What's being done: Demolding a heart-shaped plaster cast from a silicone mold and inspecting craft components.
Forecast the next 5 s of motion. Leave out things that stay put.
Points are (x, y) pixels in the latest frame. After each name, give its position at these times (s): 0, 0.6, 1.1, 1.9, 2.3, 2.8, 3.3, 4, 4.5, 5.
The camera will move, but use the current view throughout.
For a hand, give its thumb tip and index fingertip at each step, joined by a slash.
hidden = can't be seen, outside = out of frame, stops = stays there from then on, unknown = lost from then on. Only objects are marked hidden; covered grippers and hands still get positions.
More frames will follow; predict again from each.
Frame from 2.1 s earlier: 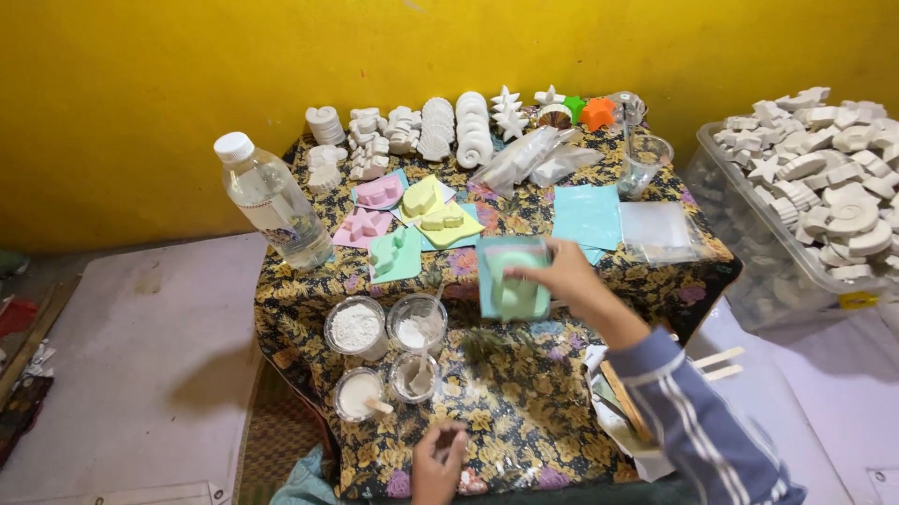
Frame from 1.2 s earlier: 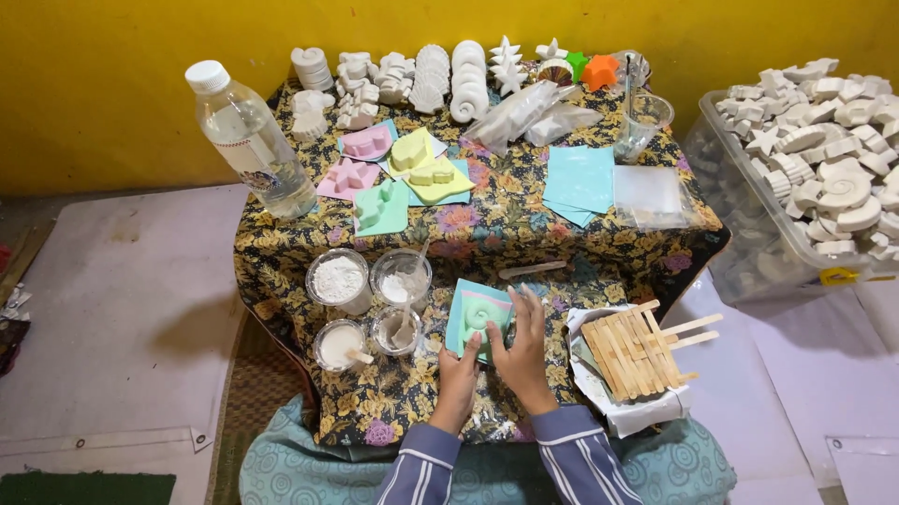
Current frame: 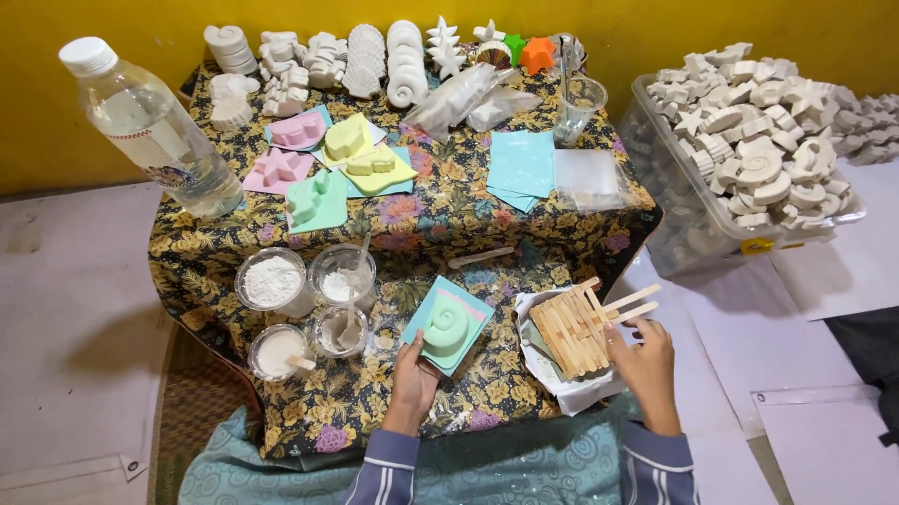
green silicone spiral mold: (447, 327) (452, 319) (453, 321) (461, 320) (499, 311) (559, 297) (557, 327) (553, 300) (542, 307) (547, 305)
light blue square sheet: (434, 330) (450, 315) (457, 308) (478, 303) (557, 268) (496, 295) (554, 271) stops
white spiral shell plaster cast: hidden hidden hidden hidden hidden (558, 290) (555, 319) (549, 295) (536, 297) (541, 297)
woven popsicle stick rack: (577, 330) (550, 244) stops
white paper-lined tub of sandpaper pieces: (573, 359) (573, 359) (573, 359) (566, 322) (591, 314) stops
left hand: (418, 333)/(418, 351) (421, 331)/(429, 331) (422, 334)/(430, 334) (428, 329)/(447, 321) (532, 348)/(528, 302) (429, 321)/(444, 328) (538, 315)/(547, 325) (531, 287)/(539, 283) (508, 284)/(518, 276) (509, 278)/(524, 279)
right hand: (606, 332)/(622, 326) (569, 240)/(569, 232) (608, 288)/(619, 267) (587, 331)/(611, 305) (548, 325)/(536, 311) (573, 286)/(535, 277) (561, 330)/(550, 312) (557, 305)/(567, 291) (561, 300)/(570, 308) (569, 294)/(576, 304)

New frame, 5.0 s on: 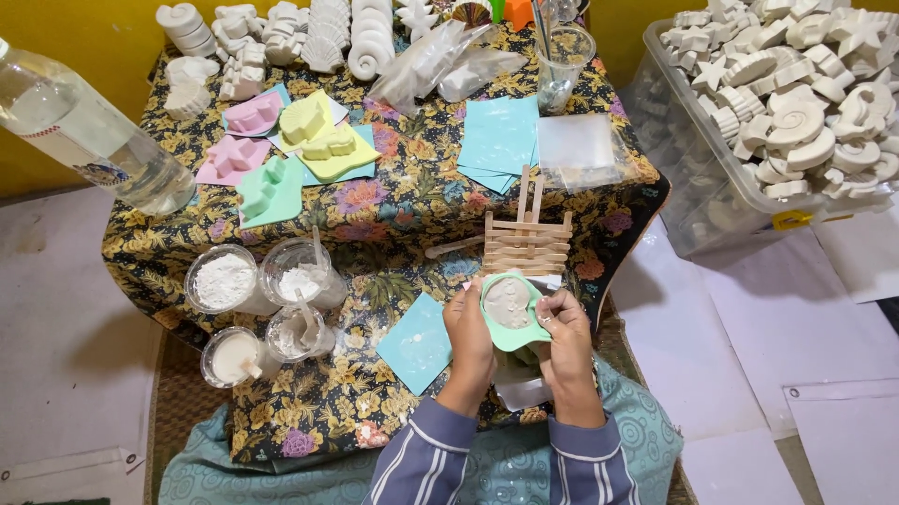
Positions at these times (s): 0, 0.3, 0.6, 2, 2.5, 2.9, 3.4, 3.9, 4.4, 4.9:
green silicone spiral mold: (513, 314) (515, 319) (492, 291) (466, 281) (499, 308) (499, 302) (462, 298) (411, 318) stops
white spiral shell plaster cast: (510, 303) (512, 314) (508, 301) (532, 312) (539, 330) (543, 312) (529, 310) (522, 311) (484, 305) (494, 314)
left hand: (472, 283)/(491, 283) (475, 289)/(493, 288) (470, 294)/(487, 290) (435, 259)/(453, 262) (475, 293)/(484, 290) (497, 302)/(482, 291) (430, 305)/(435, 274) (464, 315)/(441, 283) (460, 308)/(490, 297) (486, 318)/(488, 298)
right hand: (542, 299)/(550, 310) (545, 296)/(550, 309) (541, 289)/(541, 276) (537, 306)/(532, 276) (521, 321)/(525, 322) (503, 308)/(522, 325) (509, 314)/(537, 270) (550, 293)/(518, 275) (528, 321)/(525, 283) (506, 326)/(512, 305)

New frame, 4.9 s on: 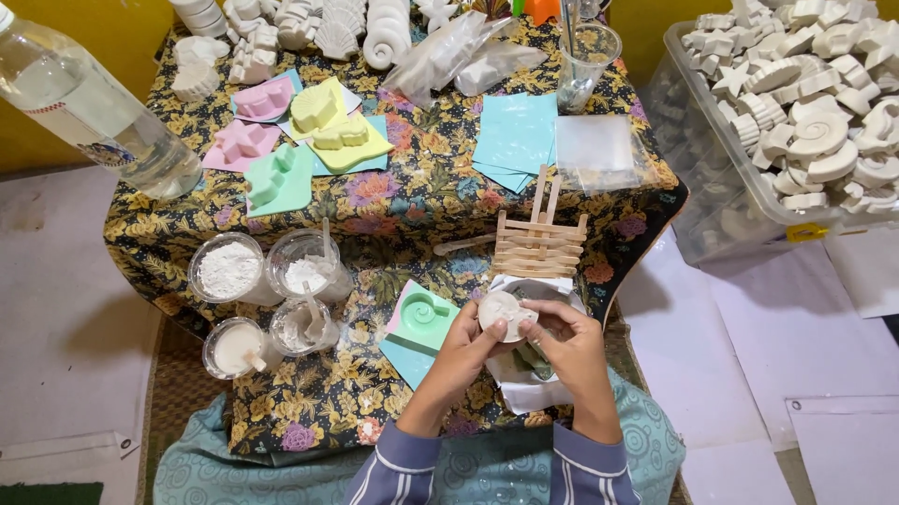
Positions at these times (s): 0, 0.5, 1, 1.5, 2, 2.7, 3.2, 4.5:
white spiral shell plaster cast: (506, 316) (513, 327) (529, 321) (527, 334) (529, 324) (527, 318) (527, 320) (525, 309)
left hand: (497, 319)/(499, 298) (489, 307)/(501, 301) (514, 312)/(513, 298) (510, 303)/(528, 305) (509, 292)/(531, 301) (509, 302)/(519, 302) (510, 304)/(520, 299) (507, 293)/(512, 280)
right hand: (518, 329)/(525, 307) (533, 313)/(533, 296) (532, 318)/(541, 292) (534, 313)/(535, 303) (549, 306)/(544, 301) (580, 298)/(583, 310) (567, 303)/(559, 311) (552, 299)/(538, 286)

